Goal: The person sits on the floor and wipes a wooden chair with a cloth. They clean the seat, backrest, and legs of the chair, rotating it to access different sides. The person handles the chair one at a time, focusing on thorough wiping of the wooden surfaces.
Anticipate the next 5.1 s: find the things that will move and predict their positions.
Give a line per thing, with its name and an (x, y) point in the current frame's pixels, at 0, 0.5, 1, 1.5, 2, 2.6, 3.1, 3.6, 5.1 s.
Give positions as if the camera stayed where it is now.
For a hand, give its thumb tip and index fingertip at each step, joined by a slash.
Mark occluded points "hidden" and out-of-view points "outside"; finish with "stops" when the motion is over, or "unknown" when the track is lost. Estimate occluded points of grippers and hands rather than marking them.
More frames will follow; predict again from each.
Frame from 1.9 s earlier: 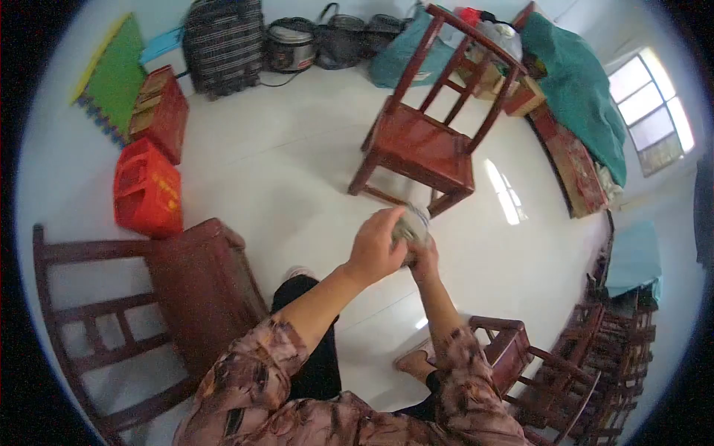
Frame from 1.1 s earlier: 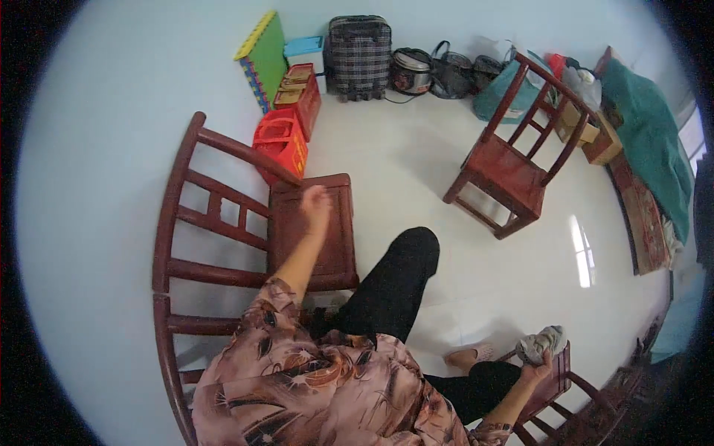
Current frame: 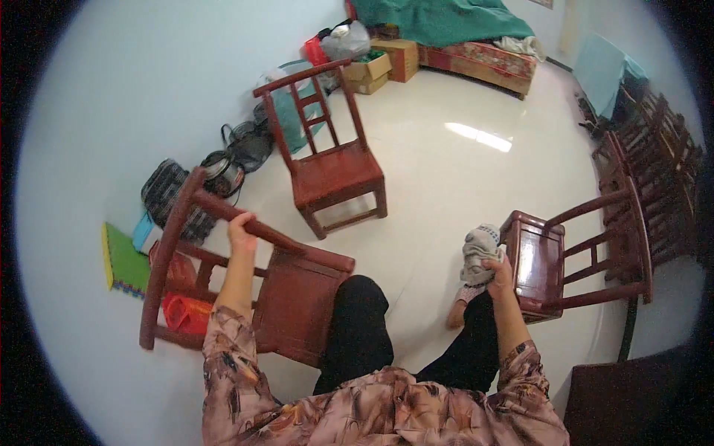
red-brown wooden chair: (284, 299) (407, 226) (412, 223) (405, 241) (408, 261) (403, 259) (418, 257) (414, 258) (412, 263)
grey cloth with blue pattern: (481, 254) (490, 253) (493, 249) (478, 250) (461, 260) (415, 270) (384, 260) (428, 303) (459, 247)
left hand: (248, 215)/(243, 209) (443, 152)/(440, 153) (397, 191)/(395, 182) (364, 271)/(359, 279) (318, 224)/(307, 214) (336, 207)/(340, 212) stops
right hand: (485, 261)/(492, 244) (493, 260)/(501, 246) (495, 258)/(505, 244) (482, 255)/(491, 238) (451, 267)/(465, 249) (424, 278)/(423, 259) (381, 273)/(386, 256) (433, 290)/(427, 289) (457, 260)/(467, 239)

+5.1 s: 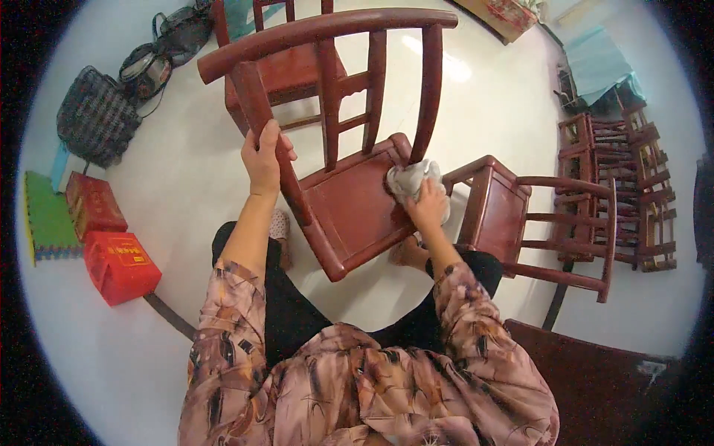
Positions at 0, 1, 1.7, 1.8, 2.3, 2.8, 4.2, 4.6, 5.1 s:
red-brown wooden chair: (355, 195) (350, 196) (351, 189) (364, 190) (340, 198) (359, 193) (349, 195) (352, 197) (331, 203)
grey cloth with blue pattern: (413, 184) (394, 142) (373, 214) (372, 243) (194, 59) (376, 16) (408, 175) (367, 48) (359, 168)
left hand: (270, 122)/(277, 131) (278, 126)/(280, 133) (276, 121)/(281, 129) (287, 118)/(292, 127) (254, 126)/(276, 121) (257, 126)/(286, 135) (252, 127)/(283, 138) (255, 125)/(285, 136) (246, 130)/(276, 140)
right hand: (409, 198)/(424, 176) (387, 140)/(389, 127) (381, 226)/(378, 212) (385, 239)/(375, 224) (220, 82)/(199, 45) (388, 7)/outside (420, 156)/(417, 151) (366, 67)/(386, 34) (358, 180)/(369, 162)

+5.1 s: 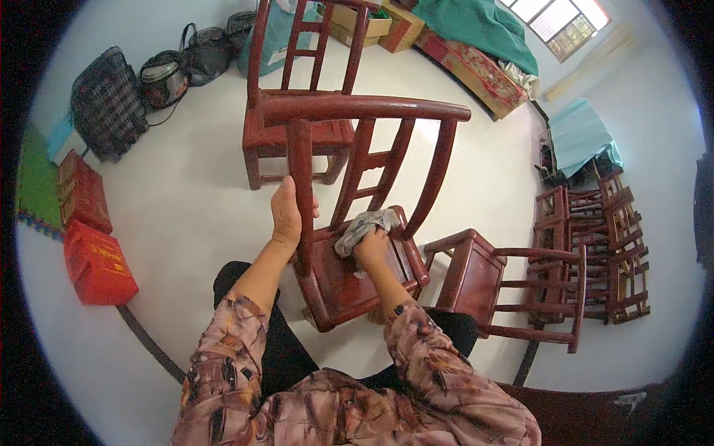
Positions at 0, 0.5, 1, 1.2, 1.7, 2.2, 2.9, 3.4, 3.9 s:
red-brown wooden chair: (348, 259) (363, 256) (356, 257) (368, 252) (347, 269) (345, 266) (353, 261) (354, 264) (365, 262)
grey cloth with blue pattern: (363, 230) (378, 128) (359, 198) (343, 235) (362, 203) (316, 215) (322, 307) (388, 302) (339, 232)
left hand: (286, 176)/(309, 192) (299, 173)/(319, 186) (296, 176)/(317, 189) (295, 175)/(317, 189) (279, 166)/(305, 167) (302, 161)/(327, 168) (328, 184)/(323, 185) stops
right hand: (360, 240)/(373, 226) (386, 146)/(403, 109) (354, 217)/(350, 196) (347, 249)/(336, 231) (390, 228)/(384, 186) (331, 246)/(320, 219) (321, 325)/(317, 309) (398, 312)/(390, 302) (349, 241)/(349, 215)

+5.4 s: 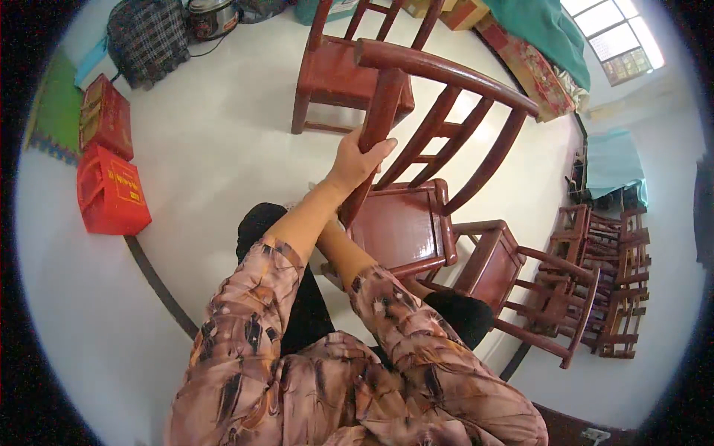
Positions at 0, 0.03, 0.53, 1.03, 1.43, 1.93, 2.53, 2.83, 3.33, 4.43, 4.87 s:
red-brown wooden chair: (390, 217) (391, 217) (399, 220) (401, 214) (400, 215) (395, 218) (417, 227) (419, 229) (425, 232) (411, 235) (402, 234)
grey cloth with blue pattern: hidden hidden hidden (432, 174) (422, 189) (406, 227) (465, 245) (427, 235) (361, 273) (332, 280) (450, 250)
left hand: (391, 143)/(383, 146) (391, 144)/(382, 147) (387, 141)/(380, 142) (378, 141)/(371, 145) (376, 141)/(370, 147) (382, 140)/(374, 140) (362, 109)/(355, 113) (357, 99)/(348, 102) (349, 93)/(340, 98) (340, 81)/(332, 88) (331, 82)/(324, 90)
right hand: (295, 205)/(295, 193) (295, 206)/(293, 195) (323, 308)/(314, 297) (440, 179)/(448, 156) (418, 191)/(426, 185) (412, 239)/(415, 234) (465, 258)/(470, 245) (422, 256)/(434, 239) (362, 301)/(363, 286) (333, 287)/(334, 273) (440, 263)/(451, 254)

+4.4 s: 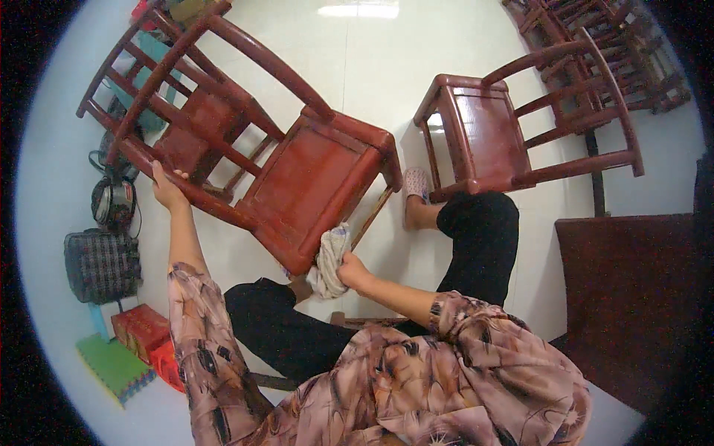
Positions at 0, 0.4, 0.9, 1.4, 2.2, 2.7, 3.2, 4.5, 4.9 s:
red-brown wooden chair: (301, 178) (296, 186) (299, 195) (294, 200) (290, 183) (268, 187) (276, 188) (306, 186) (310, 173)
grey cloth with blue pattern: (329, 261) (397, 140) (399, 197) (347, 289) (292, 203) (315, 174) (321, 130) (332, 191) (325, 192)
left hand: (153, 161)/(165, 163) (153, 167)/(165, 169) (152, 169)/(164, 170) (153, 183)/(162, 183) (181, 169)/(187, 170) (195, 174)/(199, 173) (196, 176)/(201, 175) (301, 134)/(288, 125) (332, 93)/(330, 99)
right hand: (333, 267)/(328, 254) (400, 161)/(405, 141) (394, 197)/(399, 193) (340, 280)/(332, 283) (294, 210)/(289, 203) (331, 162)/(325, 146) (312, 151)/(309, 127) (327, 219)/(326, 188) (326, 194)/(325, 174)

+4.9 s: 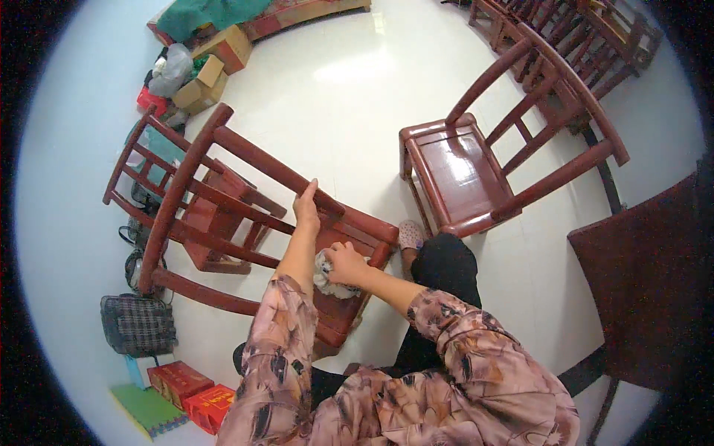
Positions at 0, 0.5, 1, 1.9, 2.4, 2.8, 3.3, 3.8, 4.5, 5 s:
red-brown wooden chair: (312, 262) (293, 289) (263, 305) (262, 318) (266, 310) (266, 307) (269, 311) stops
grey cloth with blue pattern: (330, 274) (351, 234) (290, 294) (265, 272) (317, 217) (372, 213) (339, 231) (346, 208) (318, 265) (287, 256)
left hand: (312, 182)/(311, 186) (240, 241)/(250, 237) (201, 264)/(213, 264) (210, 291)/(219, 287) (211, 298)/(219, 293) (206, 301)/(215, 295) (207, 304)/(218, 299) (211, 298)/(222, 296) stops
right hand: (332, 276)/(326, 258) (367, 232)/(351, 212) (306, 319)/(290, 300) (274, 264)/(263, 253) (322, 208)/(319, 197) (365, 195)/(367, 189) (342, 237)/(339, 220) (355, 195)/(351, 181) (325, 270)/(313, 253) (310, 255)/(288, 245)

